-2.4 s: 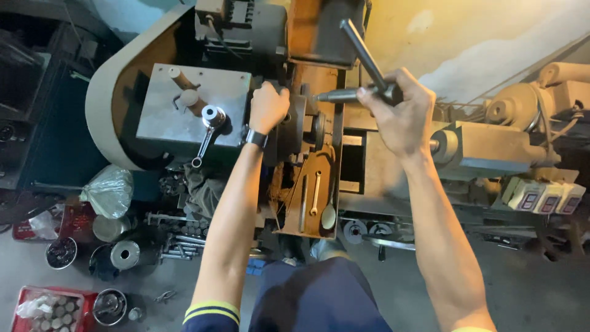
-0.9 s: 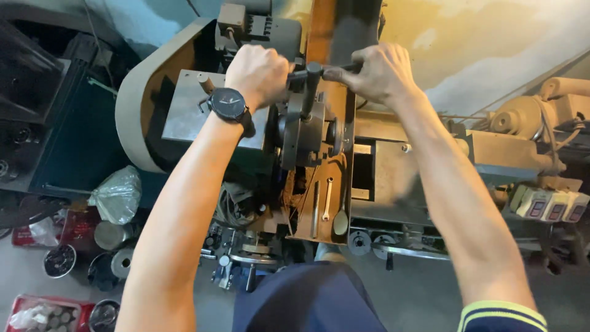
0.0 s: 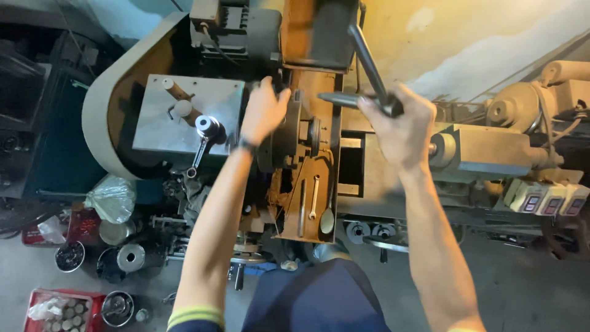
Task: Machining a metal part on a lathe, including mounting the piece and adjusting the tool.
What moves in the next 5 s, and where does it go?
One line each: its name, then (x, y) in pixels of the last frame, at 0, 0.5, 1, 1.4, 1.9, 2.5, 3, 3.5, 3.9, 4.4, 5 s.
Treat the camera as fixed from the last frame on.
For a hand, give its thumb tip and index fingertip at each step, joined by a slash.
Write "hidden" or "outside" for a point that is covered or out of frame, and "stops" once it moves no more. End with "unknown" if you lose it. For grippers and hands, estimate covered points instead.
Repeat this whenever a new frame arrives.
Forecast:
T-handle chuck key: (380, 94) (388, 144) (383, 156) (382, 167) (380, 192) (348, 301) hidden hidden hidden hidden hidden
left hand: (283, 92)/(269, 82) (277, 141)/(259, 121) (273, 134)/(263, 117) (285, 96)/(271, 92) (282, 217)/(270, 203) (341, 307)/(339, 300) (323, 255)/(321, 252) (316, 229)/(314, 226) (311, 232)/(309, 229) (305, 253)/(302, 249) (311, 272)/(308, 264)
right hand: (358, 101)/(368, 102) (374, 144)/(378, 141) (371, 157)/(374, 155) (372, 167)/(376, 164) (371, 193)/(373, 190) (353, 305)/(349, 298) (319, 219)/(320, 212) (331, 152)/(335, 144) (326, 155)/(325, 148) (307, 223)/(309, 215) (343, 255)/(339, 253)

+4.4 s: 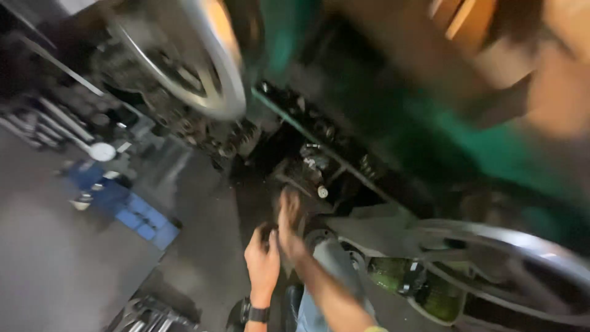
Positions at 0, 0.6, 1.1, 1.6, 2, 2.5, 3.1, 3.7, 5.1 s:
right hand: (285, 196)/(293, 187) outside outside outside unknown

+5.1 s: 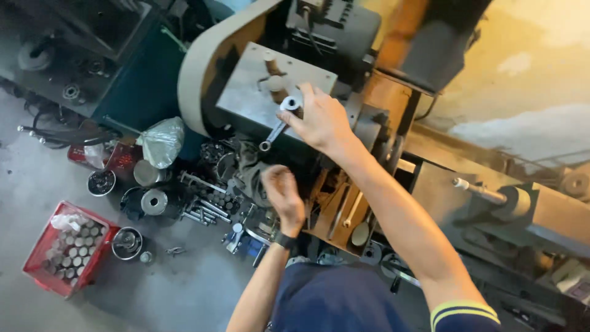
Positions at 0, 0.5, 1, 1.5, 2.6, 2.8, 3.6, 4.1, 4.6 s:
steel connecting rod: (277, 129) (311, 145) (320, 179) (279, 186) (397, 210) (403, 210) (364, 207) (378, 207) (383, 212)
steel pin with roller bearing: (291, 104) (326, 119) (332, 159) (295, 105) (290, 112) stops
left hand: (295, 168)/(294, 162) (295, 156)/(300, 146) (309, 162)/(326, 182) (268, 176)/(285, 184) (396, 228)/(400, 232) (396, 234)/(396, 231) (385, 206)/(383, 206) (402, 208)/(401, 193) (403, 219)/(411, 202)
right hand: (283, 115)/(300, 94) (318, 131)/(323, 106) (326, 169)/(325, 147) (287, 117)/(297, 104) (431, 186)/(437, 181) (421, 179)/(427, 177) (399, 207)/(394, 185) (403, 211)/(397, 187) (399, 218)/(395, 196)

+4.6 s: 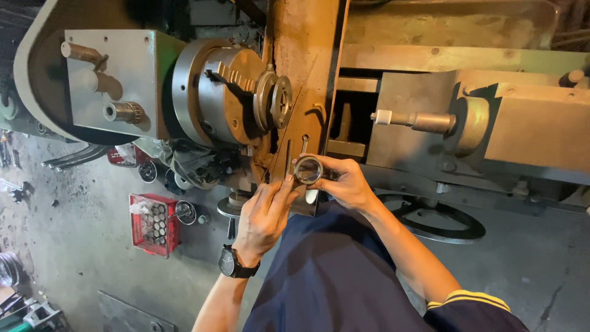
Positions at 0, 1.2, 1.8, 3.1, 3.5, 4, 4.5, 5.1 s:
round steel lathe chuck: (218, 94) (226, 96) (221, 82) stops
steel connecting rod: (311, 172) (318, 164) (289, 168) (235, 84) (261, 94) (255, 112) (257, 101) (256, 102)
left hand: (294, 195)/(290, 176) (189, 86)/(171, 62) (269, 183)/(262, 149) (238, 90)/(236, 70) (267, 101)/(267, 79) (265, 117)/(260, 96) (265, 108)/(266, 92) (261, 109)/(263, 94)
right hand: (309, 186)/(302, 158) (332, 154)/(307, 153) (315, 147)/(301, 151) (301, 126)/(317, 72) (301, 128)/(312, 79) (281, 142)/(297, 64) (279, 140)/(298, 71) (273, 136)/(294, 74)

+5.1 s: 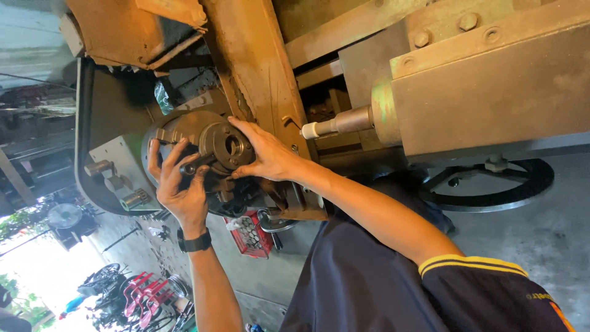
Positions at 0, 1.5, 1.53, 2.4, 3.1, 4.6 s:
left hand: (209, 166)/(200, 156) (214, 170)/(207, 159) (214, 170)/(207, 160) (209, 162)/(200, 155) (211, 165)/(202, 158) (221, 152)/(243, 112)

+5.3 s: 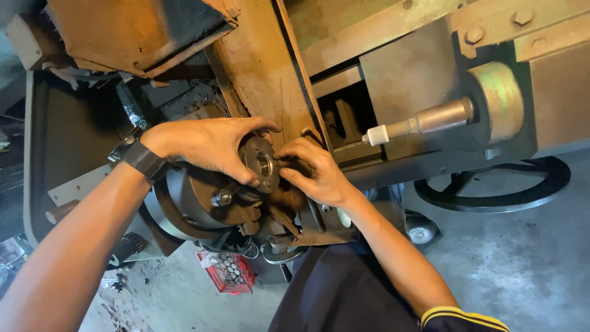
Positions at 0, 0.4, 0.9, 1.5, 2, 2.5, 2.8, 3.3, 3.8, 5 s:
small open-end wrench: (324, 207) (324, 207) (324, 207) (324, 207) (324, 207) (324, 207) (324, 207) (324, 207) hidden (285, 179)
left hand: (252, 185)/(277, 123) (252, 184)/(276, 128) (252, 184)/(275, 130) (255, 187)/(274, 133) (254, 187)/(274, 133) (255, 188)/(276, 136) (254, 186)/(274, 127) stops
right hand: (283, 172)/(279, 153) (277, 163)/(284, 163) (280, 173)/(285, 167) (275, 185)/(277, 173) (278, 159)/(278, 154) (261, 148)/(264, 140) (261, 144)/(266, 139) (284, 130)/(288, 132) (311, 173)/(313, 161) (293, 176)/(291, 177)

